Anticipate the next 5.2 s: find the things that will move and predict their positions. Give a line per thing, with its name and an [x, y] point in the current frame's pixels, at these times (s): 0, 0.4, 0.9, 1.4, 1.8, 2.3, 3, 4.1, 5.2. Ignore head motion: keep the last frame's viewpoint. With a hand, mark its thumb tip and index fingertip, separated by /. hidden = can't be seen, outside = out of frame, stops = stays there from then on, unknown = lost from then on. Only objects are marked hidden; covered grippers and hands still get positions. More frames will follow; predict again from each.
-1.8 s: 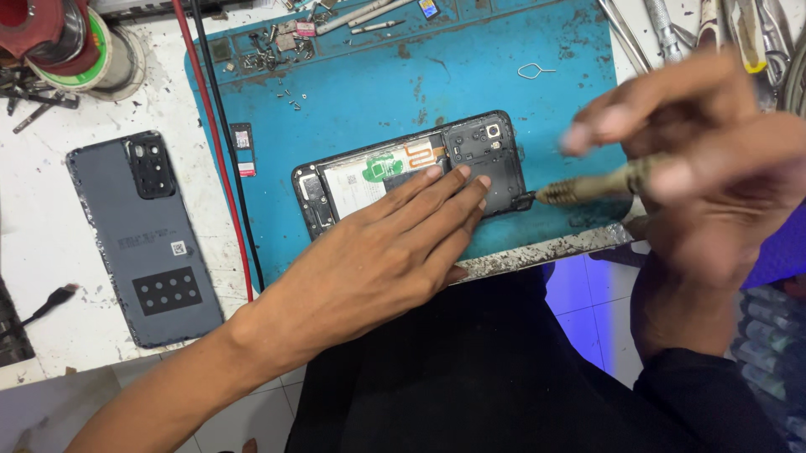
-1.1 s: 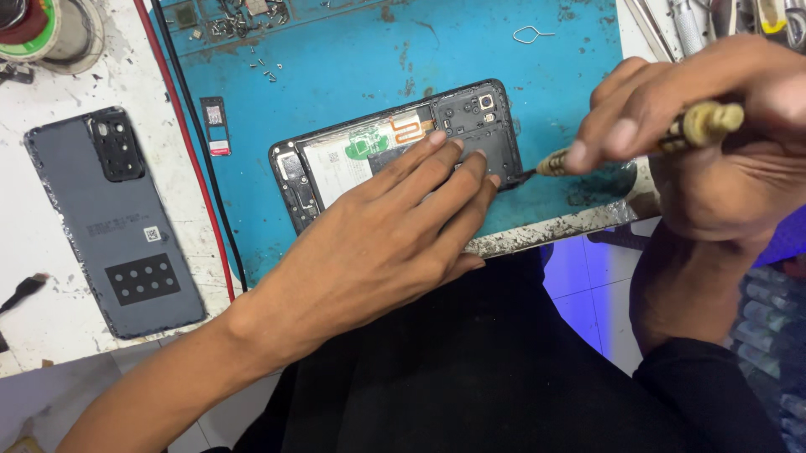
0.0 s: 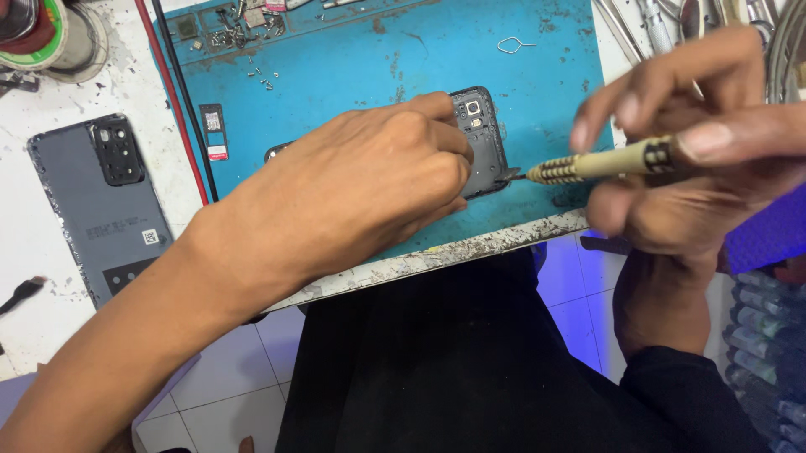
cream-handled precision screwdriver: [604, 164] [614, 160] [611, 140] [664, 114] [656, 105] [571, 135] [529, 209] [546, 156] [550, 171]
left hand: [455, 202]/[428, 186] [478, 210]/[471, 163] [482, 218]/[484, 156] [502, 204]/[492, 172] [364, 131]/[354, 106] [271, 95]/[249, 73] [269, 78]/[242, 66] [493, 225]/[496, 47] [422, 234]/[451, 142]
right hand: [614, 158]/[677, 113] [589, 171]/[724, 120] [584, 160]/[708, 91] [620, 138]/[699, 72] [639, 124]/[681, 67] [537, 157]/[683, 81] [553, 232]/[533, 224] [552, 156]/[562, 153] [561, 194]/[589, 151]

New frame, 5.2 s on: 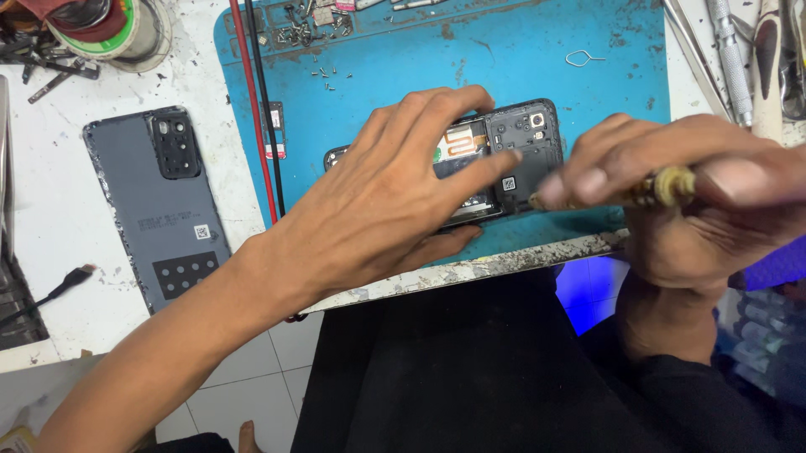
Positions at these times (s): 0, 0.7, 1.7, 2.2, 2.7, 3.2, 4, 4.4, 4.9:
cream-handled precision screwdriver: [623, 193] [604, 193] [696, 76] [699, 82] [696, 90] [619, 185] [518, 289] [484, 323] [495, 281]
opened smartphone with exposed battery: [447, 167] [446, 166] [449, 171] [449, 171] [450, 172] [504, 169] [503, 170] [503, 169] [479, 176]
left hand: [466, 242]/[509, 152] [472, 239]/[498, 176] [342, 106]/[325, 77] [314, 120]/[307, 76] [374, 252]/[345, 136] [441, 254]/[405, 161] [429, 257]/[411, 205] [429, 260]/[399, 217] [456, 304]/[418, 213]
right hand: [630, 216]/[673, 177] [616, 221]/[702, 156] [693, 92]/[687, 81] [680, 100]/[681, 83] [682, 108]/[680, 90] [588, 199]/[723, 149] [523, 306]/[519, 285] [521, 371]/[469, 322] [521, 328]/[530, 287]

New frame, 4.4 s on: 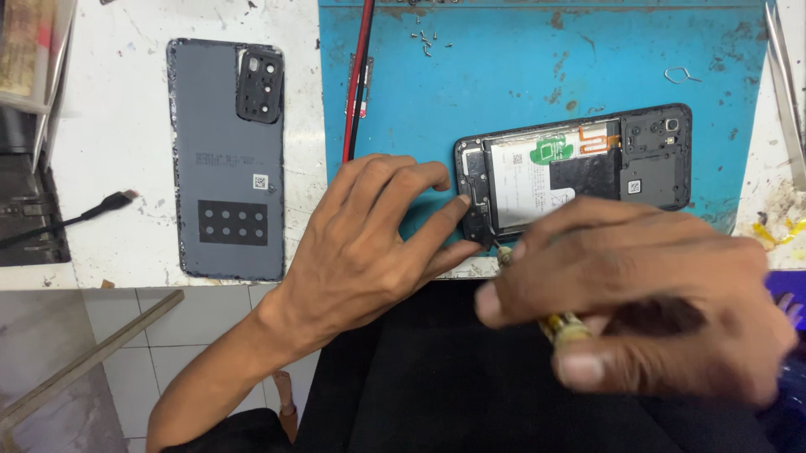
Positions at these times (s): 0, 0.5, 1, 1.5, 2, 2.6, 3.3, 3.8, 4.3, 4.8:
cream-handled precision screwdriver: [549, 320] [567, 280] [565, 272] [546, 256] [556, 247] [561, 257] [587, 234] [646, 199] [778, 103] [775, 125]
left hand: [474, 251]/[453, 203] [509, 298]/[508, 197] [522, 265]/[507, 145] [487, 256]/[506, 155] [481, 250]/[504, 174] [477, 254]/[498, 168] [480, 256]/[496, 168] [476, 234]/[490, 175] [377, 50]/outside [372, 127]/[421, 87]
right hand: [584, 373]/[534, 316] [593, 331]/[602, 292] [594, 311]/[570, 291] [577, 270]/[579, 248] [608, 285]/[594, 263] [587, 316]/[604, 269] [571, 214]/[626, 190] [659, 202]/[775, 159] [764, 163]/[787, 130] [775, 149]/[753, 136]

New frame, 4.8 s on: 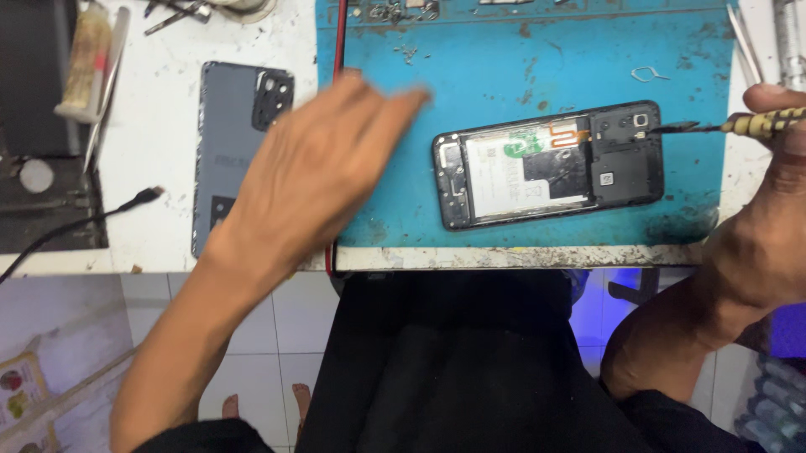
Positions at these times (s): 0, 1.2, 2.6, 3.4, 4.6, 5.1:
cream-handled precision screwdriver: [768, 123] [525, 270] [493, 234] [491, 227] [537, 200] [575, 188]
left hand: [367, 131]/[408, 95] [395, 268]/[397, 250] [484, 266]/[444, 147] [465, 250]/[437, 124] [467, 252]/[454, 186] [459, 247]/[451, 217]
right hand: [769, 147]/[748, 135] [501, 267]/[492, 194] [507, 283]/[514, 261] [525, 242]/[541, 230] [522, 218]/[592, 153] [552, 200]/[659, 143]

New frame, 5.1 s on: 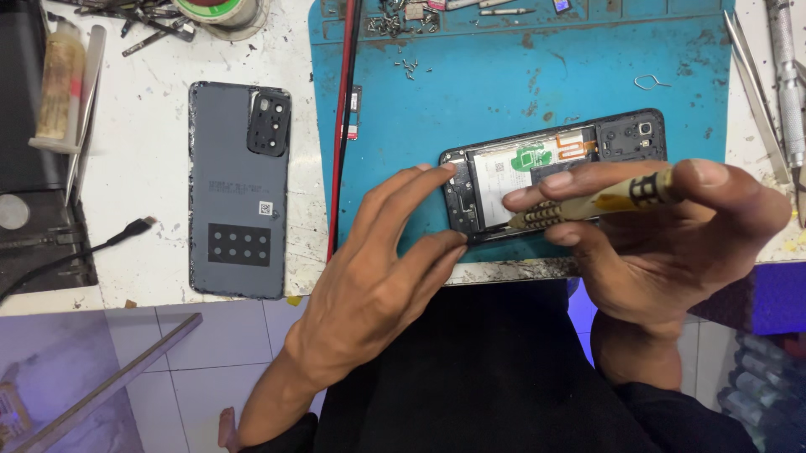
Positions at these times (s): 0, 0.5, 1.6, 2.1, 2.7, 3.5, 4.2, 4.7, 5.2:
cream-handled precision screwdriver: [589, 204] [580, 184] [600, 177] [576, 187] [497, 239] [485, 216] [528, 216] [512, 222] [503, 228]
left hand: [467, 261]/[458, 232] [427, 255]/[438, 231] [345, 84]/[351, 61] [426, 209]/[439, 179] [461, 259]/[474, 166] [513, 260]/[493, 125] [483, 270]/[467, 126] [484, 267]/[458, 127] [481, 265]/[459, 133]
right hand: [561, 212]/[681, 164] [544, 196]/[666, 154] [563, 181]/[706, 151] [542, 203]/[658, 174] [475, 236]/[501, 210] [503, 219]/[520, 204] [503, 239]/[555, 190] [533, 234]/[562, 208] [537, 226]/[547, 210]

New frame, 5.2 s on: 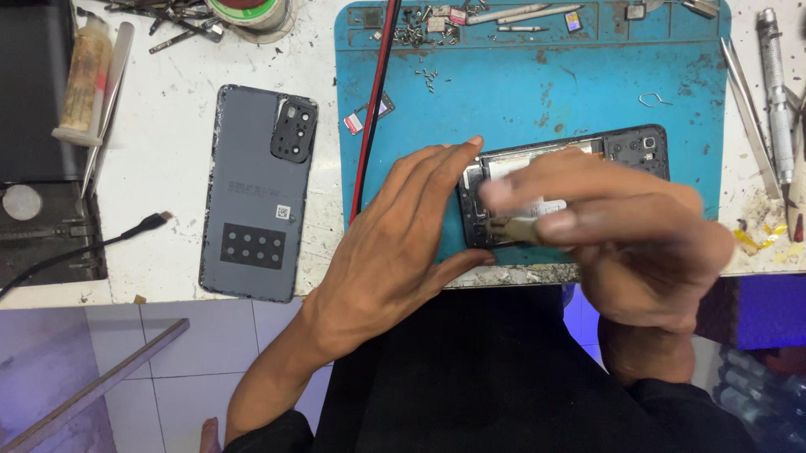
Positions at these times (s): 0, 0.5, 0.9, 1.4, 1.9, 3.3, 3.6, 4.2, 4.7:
cream-handled precision screwdriver: [523, 229] [555, 249] [514, 239] [535, 225] [588, 189] [590, 194] [576, 194] [550, 239] [554, 207]
left hand: [490, 270]/[476, 140] [489, 269]/[473, 141] [491, 267]/[474, 144] [487, 267]/[476, 146] [490, 265]/[472, 198] [471, 252]/[460, 217] stops
right hand: [557, 228]/[564, 214] [572, 252]/[571, 242] [552, 269]/[546, 233] [553, 222]/[571, 197] [540, 215]/[666, 130] [545, 201]/[684, 159] [534, 209]/[643, 150] [558, 265]/[595, 239] [543, 214]/[609, 159]

